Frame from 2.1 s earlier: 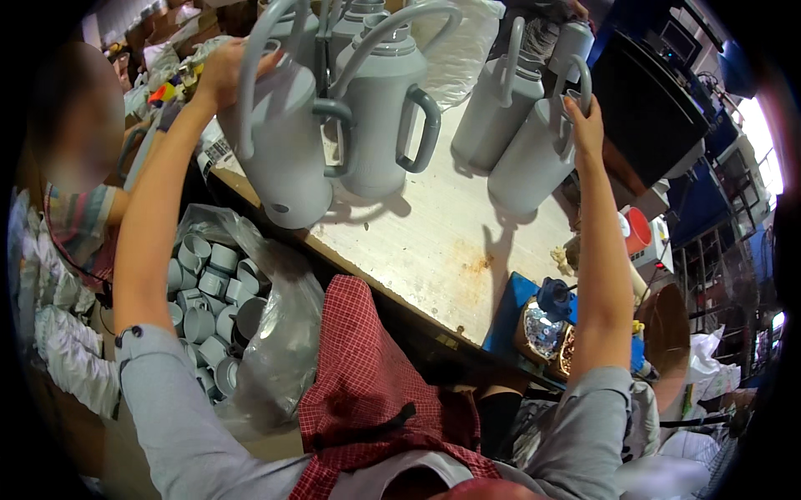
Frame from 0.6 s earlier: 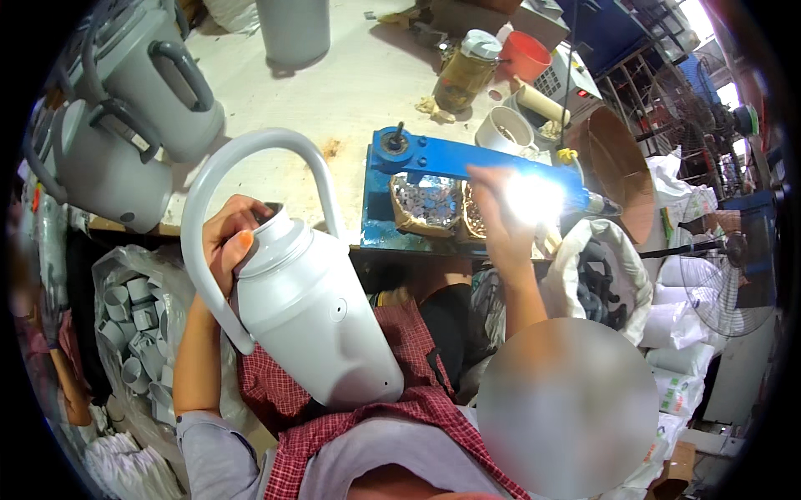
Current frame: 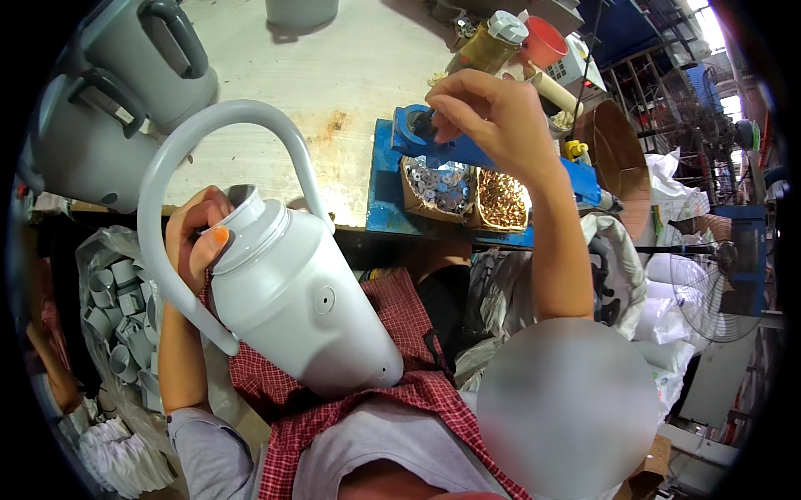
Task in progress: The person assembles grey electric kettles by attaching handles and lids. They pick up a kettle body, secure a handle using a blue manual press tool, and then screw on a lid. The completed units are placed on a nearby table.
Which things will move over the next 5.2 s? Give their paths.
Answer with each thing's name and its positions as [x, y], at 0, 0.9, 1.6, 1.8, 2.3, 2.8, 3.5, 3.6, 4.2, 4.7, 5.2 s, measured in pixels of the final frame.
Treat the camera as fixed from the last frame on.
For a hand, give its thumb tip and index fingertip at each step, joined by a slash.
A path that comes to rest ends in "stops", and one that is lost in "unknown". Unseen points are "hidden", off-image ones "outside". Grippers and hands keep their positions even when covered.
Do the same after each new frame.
grey kettle body with loop handle: [307, 300] [299, 315] [253, 266] [239, 226] [432, 138] [470, 142] [468, 152] [469, 155] [418, 139] [437, 148] [457, 143]
dark grey side handle: hidden hidden hidden hidden hidden hidden hidden hidden hidden [646, 246] [566, 150]
left hand: [223, 234]/[214, 243] [207, 268]/[194, 266] [103, 281]/[120, 257] [104, 279]/[116, 254] [230, 153]/[255, 144] [327, 137]/[344, 133] [333, 140]/[345, 141] [334, 141]/[345, 142] [261, 119]/[280, 120] [276, 130]/[294, 122] [348, 139]/[350, 135]
right hand: [437, 101]/[437, 99] [442, 177]/[441, 170] [460, 108]/[453, 89] [464, 119]/[453, 91] [556, 212]/[560, 195] [578, 215]/[583, 200] [579, 221]/[582, 204] [579, 221]/[581, 203] [592, 276]/[599, 268] [626, 269]/[633, 247] [568, 186]/[569, 122]

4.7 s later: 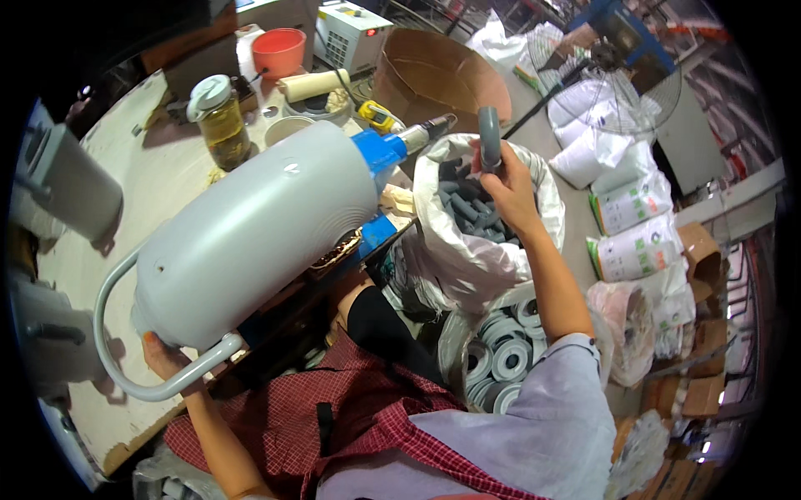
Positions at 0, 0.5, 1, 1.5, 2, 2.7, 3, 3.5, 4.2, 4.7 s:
grey kettle body with loop handle: [253, 235] [232, 246] [213, 270] [205, 272] [203, 272] [180, 288] [154, 355] [155, 368] [173, 364] [180, 368]
dark grey side handle: [489, 137] [255, 202] [165, 240] [177, 227] [173, 232] [99, 264] [48, 374] [66, 385] stops
left hand: [145, 339]/[154, 315] [175, 315]/[181, 301] [176, 314]/[181, 294] [182, 313]/[182, 300] [182, 312]/[186, 303] [117, 348]/[132, 331] [140, 493]/[130, 465] outside/[153, 478] stops
right hand: [489, 177]/[477, 151] [296, 218]/[223, 189] [167, 256]/[158, 227] [182, 249]/[175, 218] [179, 254]/[172, 224] [122, 260]/[81, 233] [310, 246]/[300, 241] [225, 245]/[206, 245] [169, 260]/[184, 241] [288, 275]/[279, 274]

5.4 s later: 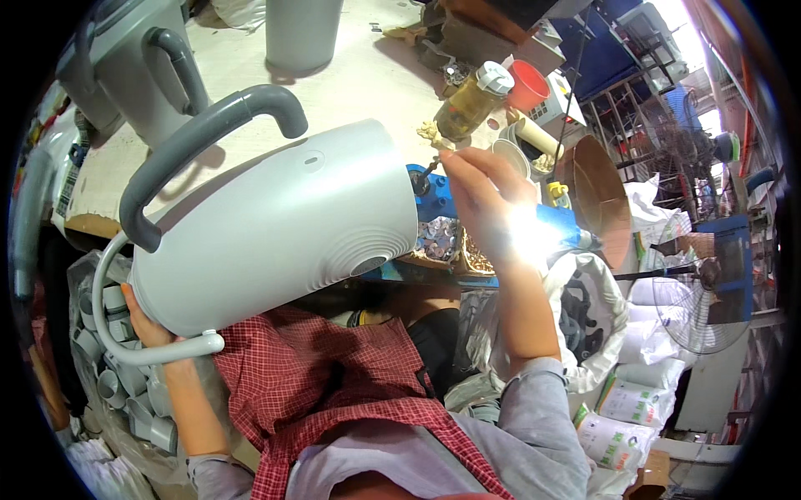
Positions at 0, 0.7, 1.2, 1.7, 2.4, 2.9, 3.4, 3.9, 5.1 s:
grey kettle body with loop handle: [275, 227] [344, 202] [346, 209] [341, 213] [311, 211] [291, 193] [294, 165] [265, 195] [170, 374]
dark grey side handle: [194, 137] [323, 108] [323, 92] [270, 121] [362, 107] [348, 105] [313, 53] [243, 85] [279, 433]
round grey screw-on lid: hidden hidden hidden hidden hidden outside outside [558, 439] [313, 269]
left hand: [126, 289]/[147, 266] [161, 222]/[195, 209] [169, 199]/[199, 217] [158, 193]/[187, 201] [164, 194]/[185, 190] [215, 194]/[230, 188] [254, 206]/[263, 195] [99, 255]/[121, 224] unknown
right hand: [453, 169]/[449, 155] [486, 213]/[495, 202] [483, 214]/[490, 215] [445, 142]/[430, 104] [409, 150]/[413, 114] [389, 145]/[400, 108] outside/[479, 499] [524, 439]/[538, 406] [259, 187]/[265, 207]

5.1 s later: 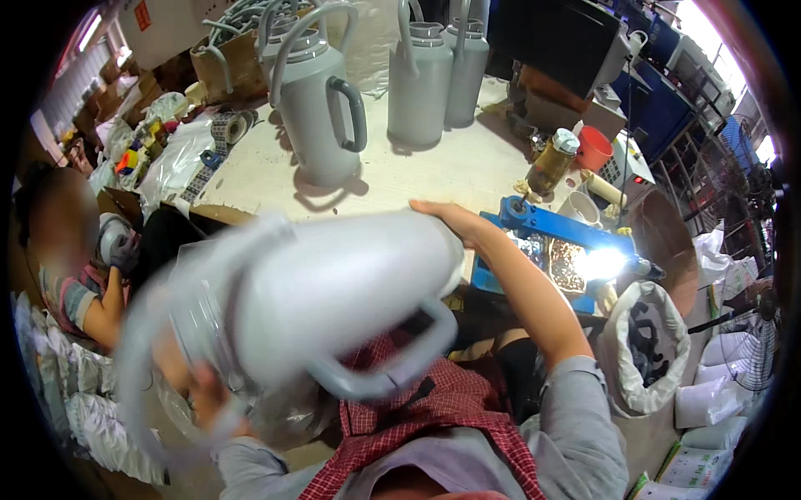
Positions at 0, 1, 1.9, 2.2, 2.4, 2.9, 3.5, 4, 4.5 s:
grey kettle body with loop handle: [325, 297] [270, 158] stops
grey kettle body with loop handle: [418, 87] [408, 244] [413, 337] [414, 338] [415, 337] [414, 337] [391, 337] [383, 317] [377, 268]
dark grey side handle: [394, 372] hidden [302, 137] stops
left hand: [172, 300]/[200, 300] [293, 152]/[308, 138] [400, 230]/[409, 243] [385, 230]/[392, 252] [375, 233]/[381, 255] [383, 248]/[371, 261] [340, 255]/[330, 272] [258, 251]/[284, 251] [252, 248]/[271, 242]
right hand: [409, 203]/[405, 223] [457, 100]/[462, 108] [569, 265]/[570, 253] [560, 241]/[560, 231] [532, 193]/[534, 190] [538, 214]/[546, 202] [527, 258]/[529, 255] [538, 196]/[538, 190] [536, 203]/[535, 192]

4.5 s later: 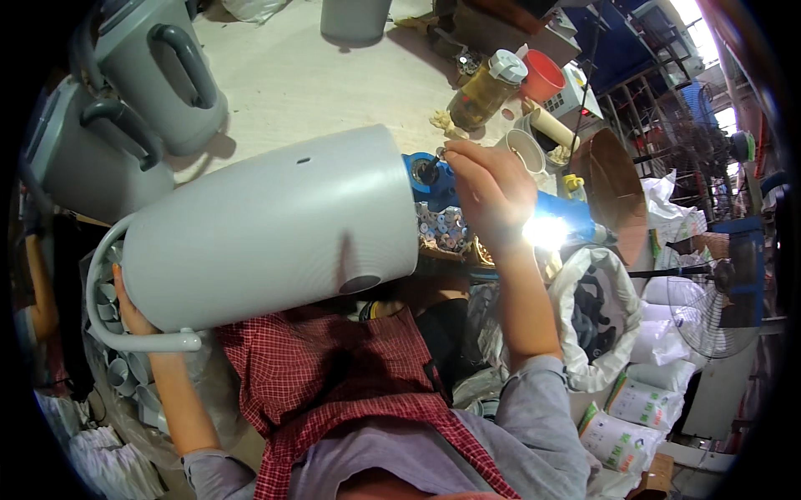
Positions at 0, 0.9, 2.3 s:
grey kettle body with loop handle: [269, 235] [472, 189] [450, 187]
left hand: [116, 274]/[134, 256] [368, 206]/[359, 183] [316, 192]/[314, 183]
right hand: [457, 166]/[457, 152] [582, 248]/[583, 238] [629, 252]/[645, 236]

